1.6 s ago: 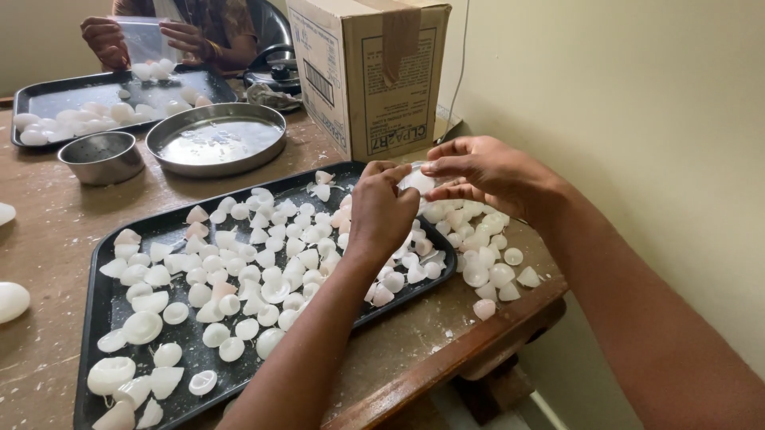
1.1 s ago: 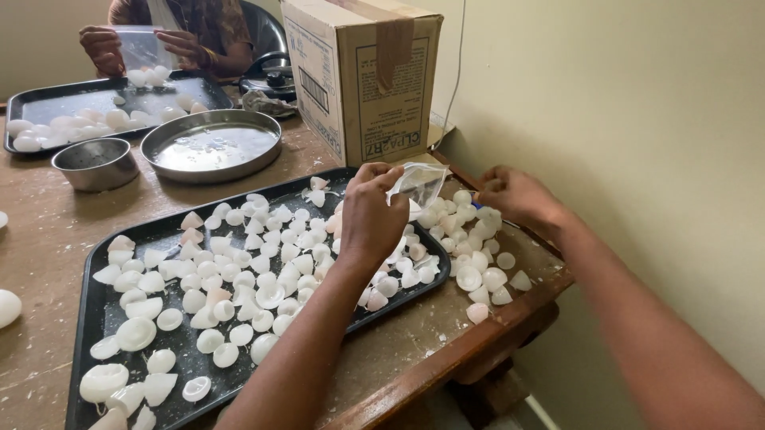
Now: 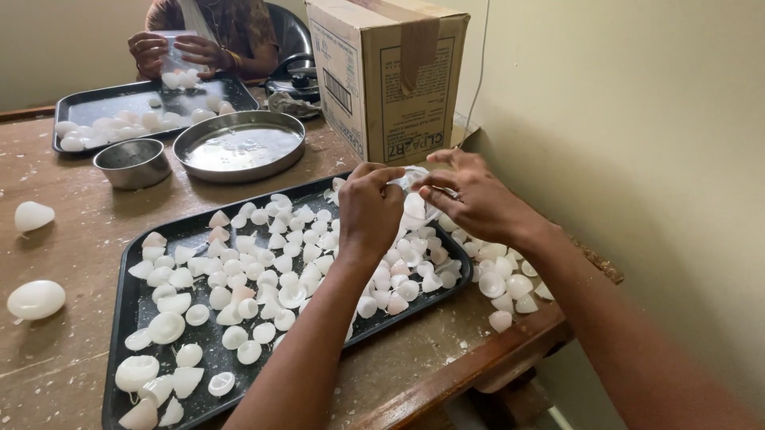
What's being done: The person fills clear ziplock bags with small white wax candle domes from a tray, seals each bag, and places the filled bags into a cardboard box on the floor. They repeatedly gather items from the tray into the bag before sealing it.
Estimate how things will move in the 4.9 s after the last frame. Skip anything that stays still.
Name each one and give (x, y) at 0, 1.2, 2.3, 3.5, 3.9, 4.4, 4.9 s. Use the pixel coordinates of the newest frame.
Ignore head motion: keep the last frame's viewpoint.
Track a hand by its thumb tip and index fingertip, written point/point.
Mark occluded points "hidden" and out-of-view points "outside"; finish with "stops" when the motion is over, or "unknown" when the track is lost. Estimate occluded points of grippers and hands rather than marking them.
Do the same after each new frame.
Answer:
clear ziplock bag with white wax domes: (411, 205) (336, 300) (270, 398) (260, 388) (247, 394) (242, 397) (240, 393)
left hand: (389, 183)/(400, 172) (330, 366)/(328, 322) outside (196, 320)/(201, 312) (164, 346)/(182, 321) (172, 329)/(188, 308) (181, 327)/(188, 324)
right hand: (423, 202)/(422, 193) (371, 223)/(373, 210) (212, 315)/(227, 296) (203, 276)/(207, 274) (193, 323)/(206, 310) (206, 322)/(215, 321) (209, 302)/(217, 304)

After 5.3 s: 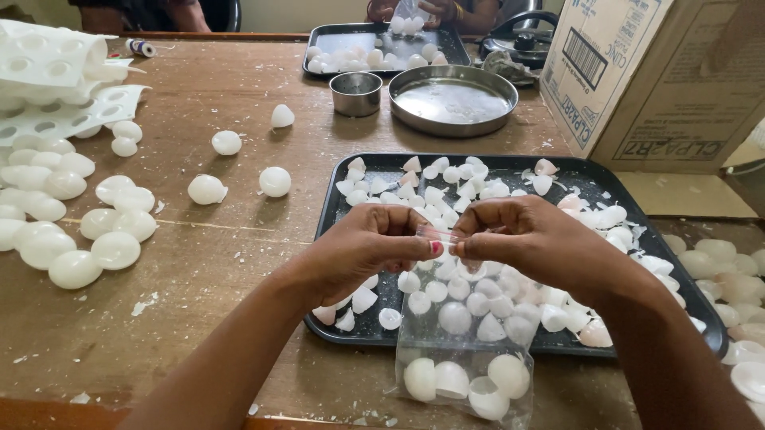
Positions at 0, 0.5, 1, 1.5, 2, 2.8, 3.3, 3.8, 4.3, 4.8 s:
left hand: (436, 250)/(432, 248) (436, 249)/(430, 243) (433, 243)/(428, 243) (433, 245)/(428, 241) (424, 242)/(420, 243) (423, 240)/(422, 243) (426, 237)/(423, 243) (414, 233)/(413, 242) (428, 240)/(425, 246) (431, 243)/(430, 246)
right hand: (455, 250)/(456, 254) (454, 245)/(453, 250) (444, 242)/(452, 250) (442, 243)/(445, 247) (432, 240)/(440, 247) (430, 240)/(433, 248) (430, 239)/(433, 248) (446, 239)/(449, 245) (451, 245)/(451, 248) (463, 246)/(467, 251)

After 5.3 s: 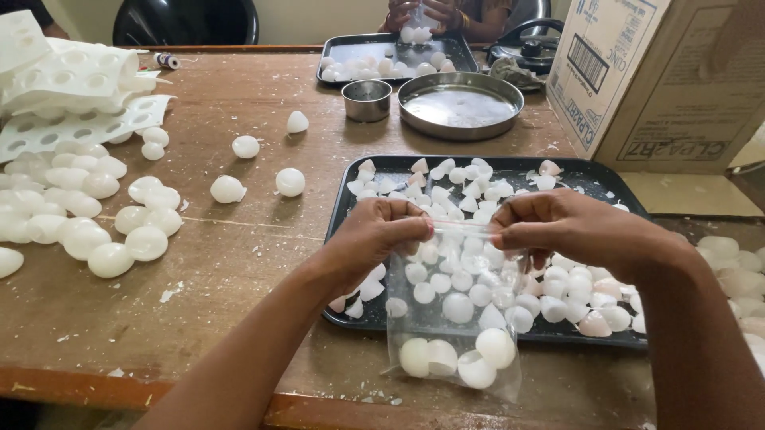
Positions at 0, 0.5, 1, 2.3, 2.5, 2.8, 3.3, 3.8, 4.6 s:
clear ziplock bag with white wax domes: (455, 306) (458, 298) (467, 295) (470, 299) (470, 299) (470, 299) (471, 299) (464, 293) (464, 298)
left hand: (430, 230)/(429, 234) (439, 231)/(444, 228) (458, 226)/(459, 227) (472, 224)/(470, 229) (477, 221)/(473, 228) (486, 216)/(473, 226) (485, 217)/(474, 228) (464, 223)/(461, 227) (453, 232)/(446, 235)
right hand: (487, 237)/(497, 248) (494, 225)/(494, 232) (494, 217)/(494, 227) (497, 214)/(499, 222) (499, 215)/(499, 221) (500, 215)/(500, 219) (495, 210)/(494, 219) (501, 209)/(502, 218) (488, 226)/(488, 219)

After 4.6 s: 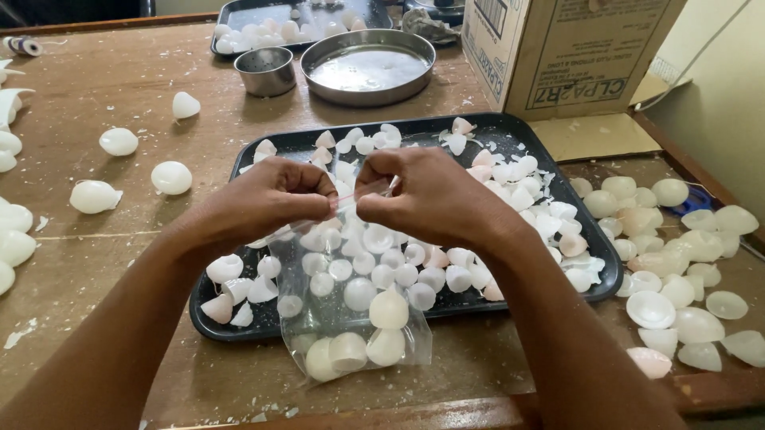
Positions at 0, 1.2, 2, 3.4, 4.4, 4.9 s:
clear ziplock bag with white wax domes: (350, 287) (363, 282) (369, 277) (380, 272) (386, 262) (380, 260)
left hand: (333, 216)/(332, 219) (328, 213)/(327, 217) (313, 213)/(313, 216) (322, 213)/(313, 211) (322, 200)/(320, 199) (335, 193)/(327, 189)
right hand: (362, 206)/(369, 197) (373, 197)/(382, 205) (385, 192)/(392, 202) (361, 203)/(366, 192) (368, 193)/(374, 191) (379, 191)/(382, 187)

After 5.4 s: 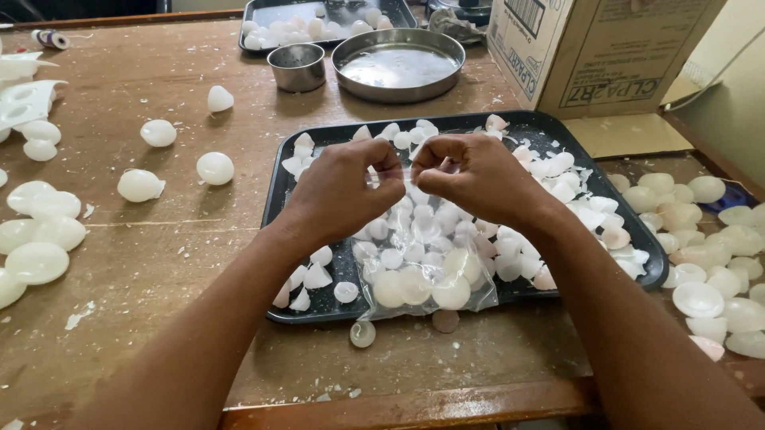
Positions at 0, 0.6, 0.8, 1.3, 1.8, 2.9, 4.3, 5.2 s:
clear ziplock bag with white wax domes: (420, 245) (407, 236) (405, 236) (402, 239) (397, 240) (394, 237) (393, 235) (409, 212)
left hand: (397, 183)/(392, 177) (393, 176)/(390, 167) (391, 173)/(386, 168) (392, 175)/(385, 174) (395, 179)/(387, 180) (388, 173)/(380, 175) (383, 167)/(377, 168) (370, 158)/(363, 163)
right hand: (419, 180)/(419, 177) (420, 172)/(418, 164) (421, 169)/(418, 160) (417, 165)/(415, 169) (418, 164)/(409, 176) (411, 164)/(411, 166) (425, 148)/(422, 153) (459, 129)/(453, 137)

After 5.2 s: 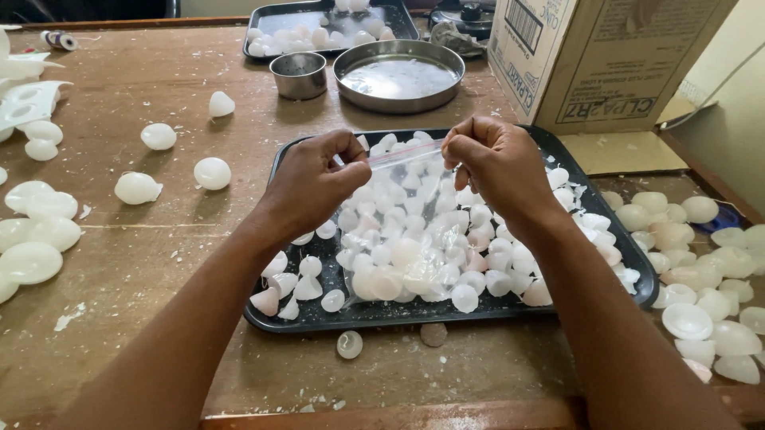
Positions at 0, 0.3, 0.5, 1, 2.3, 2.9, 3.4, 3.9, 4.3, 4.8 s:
clear ziplock bag with white wax domes: (402, 225) (402, 224) (403, 224) (407, 221) (367, 200) (176, 291) outside outside outside outside
left hand: (364, 169)/(358, 173) (359, 170)/(352, 176) (361, 172)/(355, 176) (351, 169)/(345, 171) (327, 153)/(348, 172) (78, 322)/(116, 279) outside outside outside outside
right hand: (454, 143)/(447, 150) (456, 144)/(451, 156) (455, 146)/(453, 159) (462, 146)/(460, 158) (400, 182)/(393, 174) (227, 279)/(222, 251) outside outside outside outside

